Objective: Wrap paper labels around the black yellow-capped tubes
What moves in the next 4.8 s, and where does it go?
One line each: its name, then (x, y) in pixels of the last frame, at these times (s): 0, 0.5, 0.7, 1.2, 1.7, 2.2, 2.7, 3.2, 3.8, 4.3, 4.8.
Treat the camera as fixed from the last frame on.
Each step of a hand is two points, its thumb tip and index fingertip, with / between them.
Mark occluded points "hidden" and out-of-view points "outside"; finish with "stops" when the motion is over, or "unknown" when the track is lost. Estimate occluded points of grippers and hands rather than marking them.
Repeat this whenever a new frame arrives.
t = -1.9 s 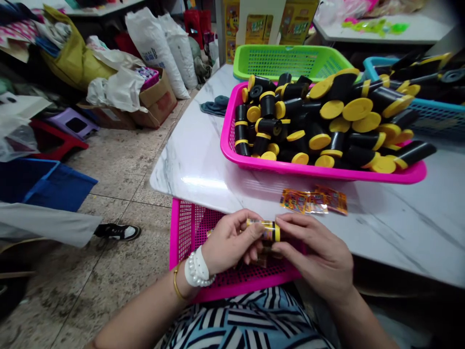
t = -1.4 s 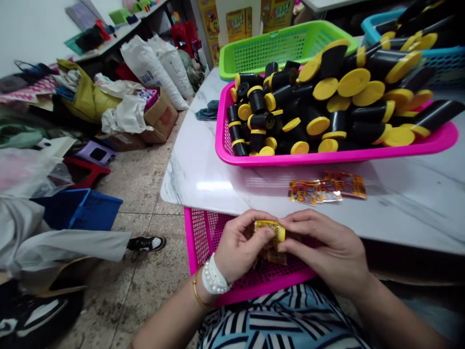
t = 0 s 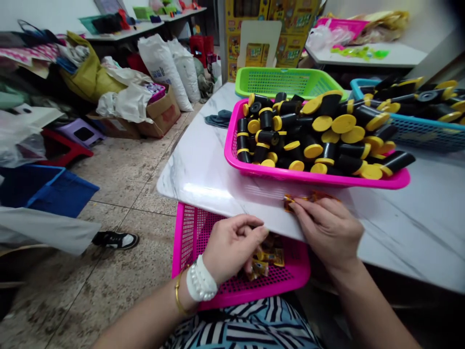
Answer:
black yellow-capped tube: hidden hidden hidden hidden hidden hidden hidden hidden (310, 175) (277, 205) (274, 208)
yellow printed label: (289, 203) (275, 215) (275, 211) (277, 220) (259, 216) (255, 215) (237, 204) (235, 206) (246, 202) (254, 204) (255, 206)
left hand: (268, 228)/(266, 226) (271, 204)/(275, 214) (274, 197)/(273, 185) (266, 229)/(270, 234) (261, 220)/(260, 225) (252, 217)/(252, 216) (237, 207)/(238, 207) (239, 203)/(240, 212) (246, 200)/(243, 201) (253, 201)/(250, 204) (253, 200)/(249, 206)
right hand: (292, 205)/(290, 201) (280, 206)/(281, 209) (282, 199)/(282, 200) (285, 217)/(283, 230) (266, 227)/(262, 235) (285, 162)/(305, 158) (292, 152)/(298, 156) (252, 212)/(251, 226) (310, 178)/(308, 162) (277, 206)/(274, 196) (275, 213)/(276, 201)

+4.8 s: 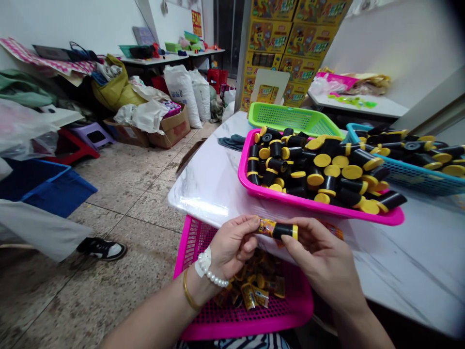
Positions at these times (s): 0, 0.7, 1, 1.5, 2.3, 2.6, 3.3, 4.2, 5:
black yellow-capped tube: (284, 231) (273, 245) (271, 249) (275, 253) (267, 281) (264, 278) hidden hidden hidden
yellow printed label: (267, 227) (261, 241) (268, 247) (271, 251) (266, 279) (264, 276) hidden hidden hidden
yellow printed label: (282, 231) (282, 231) (282, 231) (282, 231) (282, 231) (282, 231) (282, 229) (286, 248) (286, 242)
left hand: (265, 221)/(260, 226) (275, 252)/(272, 236) (282, 257)/(278, 239) (286, 261)/(286, 244) (271, 270)/(265, 285) (268, 270)/(265, 290) (265, 245)/(258, 241) (281, 238)/(280, 243) (282, 251)/(279, 252)
right hand: (285, 236)/(286, 225) (279, 256)/(276, 230) (284, 261)/(280, 237) (286, 271)/(287, 256) (276, 289)/(277, 280) (272, 287)/(272, 284) (282, 238)/(281, 241) (289, 242)/(287, 242) (287, 247)/(285, 256)

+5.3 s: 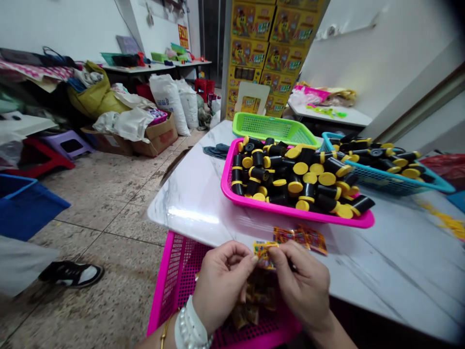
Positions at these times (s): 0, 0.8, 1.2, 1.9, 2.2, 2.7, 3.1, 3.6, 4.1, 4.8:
black yellow-capped tube: hidden hidden hidden (311, 196) (291, 226) (266, 239) (266, 239) (266, 239) (267, 237) (267, 253)
yellow printed label: (265, 254) (264, 248) (254, 251) (240, 240) (247, 243) (256, 266) (250, 272) (246, 271) (237, 265) (247, 255)
left hand: (261, 256)/(257, 265) (255, 247)/(254, 249) (251, 250)/(251, 251) (236, 238)/(236, 239) (238, 240)/(242, 240) (244, 265)/(252, 256) (233, 273)/(233, 268) (231, 267)/(237, 270) (237, 264)/(237, 265) (247, 255)/(244, 257)
right hand: (274, 248)/(272, 261) (273, 244)/(269, 253) (284, 220)/(284, 218) (303, 204)/(313, 185) (285, 227)/(286, 213) (265, 273)/(263, 265) (256, 277)/(257, 282) (258, 275)/(258, 289) (262, 247)/(265, 229) (267, 256)/(267, 242)

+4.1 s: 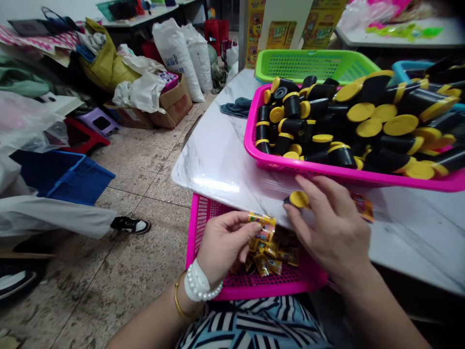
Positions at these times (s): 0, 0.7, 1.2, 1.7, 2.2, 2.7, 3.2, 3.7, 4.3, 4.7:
black yellow-capped tube: (296, 201) (297, 217) (314, 212) (329, 216) (322, 220) (293, 222) (291, 228) (298, 249) (286, 248) (266, 250)
yellow printed label: (262, 226) (273, 218) (286, 208) (303, 207) (303, 210) (287, 219) (288, 226) (295, 246) (286, 244) (264, 244)
left hand: (262, 226)/(262, 227) (274, 217)/(269, 219) (288, 206)/(280, 209) (298, 195)/(293, 208) (301, 205)/(286, 204) (314, 229)/(298, 215) (300, 228)/(297, 222) (294, 233)/(292, 237) (293, 235)/(285, 249) (275, 241)/(266, 246)
right hand: (290, 210)/(294, 192) (298, 220)/(297, 206) (318, 212)/(316, 198) (318, 225)/(335, 202) (316, 233)/(337, 212) (302, 235)/(303, 213) (303, 240)/(305, 221) (309, 255)/(309, 244) (296, 259)/(297, 253) (310, 241)/(303, 232)

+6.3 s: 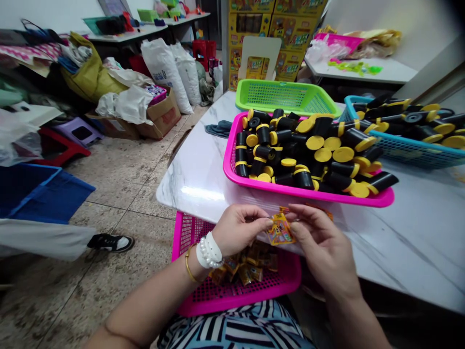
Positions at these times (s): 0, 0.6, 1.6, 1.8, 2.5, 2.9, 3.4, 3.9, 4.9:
black yellow-capped tube: hidden hidden hidden (317, 171) (288, 219) (285, 223) (285, 231) (291, 225) (273, 239)
yellow printed label: (280, 229) (274, 231) (256, 227) (256, 219) (264, 214) (262, 218) (266, 222) (269, 223) (266, 236)
yellow tube cap: hidden hidden hidden (313, 170) (300, 222) (297, 228) (297, 229) (303, 226) (287, 245)
left hand: (276, 222)/(274, 230) (262, 233)/(265, 235) (258, 221)/(254, 224) (255, 216)/(251, 218) (262, 210)/(257, 214) (261, 214)/(258, 217) (264, 216)/(262, 222) (267, 218)/(263, 222) (279, 250)/(278, 225)
right hand: (287, 222)/(286, 212) (284, 225)/(281, 241) (295, 177)/(302, 168) (306, 177)/(308, 158) (284, 225)/(295, 210) (282, 234)/(291, 216) (286, 231)/(285, 222) (287, 225)/(292, 217) (283, 256)/(286, 238)

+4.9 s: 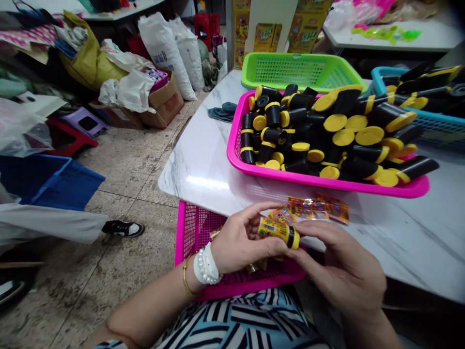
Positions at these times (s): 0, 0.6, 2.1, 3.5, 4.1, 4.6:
black yellow-capped tube: (280, 232) (282, 241) (269, 225) (274, 232) (281, 207) (275, 221)
yellow printed label: (273, 229) (279, 242) (266, 223) (271, 230) (278, 207) (265, 222)
yellow tube cap: (296, 238) (294, 240) (281, 228) (283, 237) (291, 207) (299, 214)
left hand: (287, 245)/(287, 217) (289, 258)/(295, 228) (278, 221)/(271, 218) (264, 216)/(260, 231) (278, 198)/(282, 213) (269, 209)/(284, 218)
right hand: (291, 249)/(295, 231) (287, 247)/(289, 234) (278, 237)/(280, 215) (278, 242)/(283, 224) (289, 219)/(289, 198) (300, 220)/(299, 199)

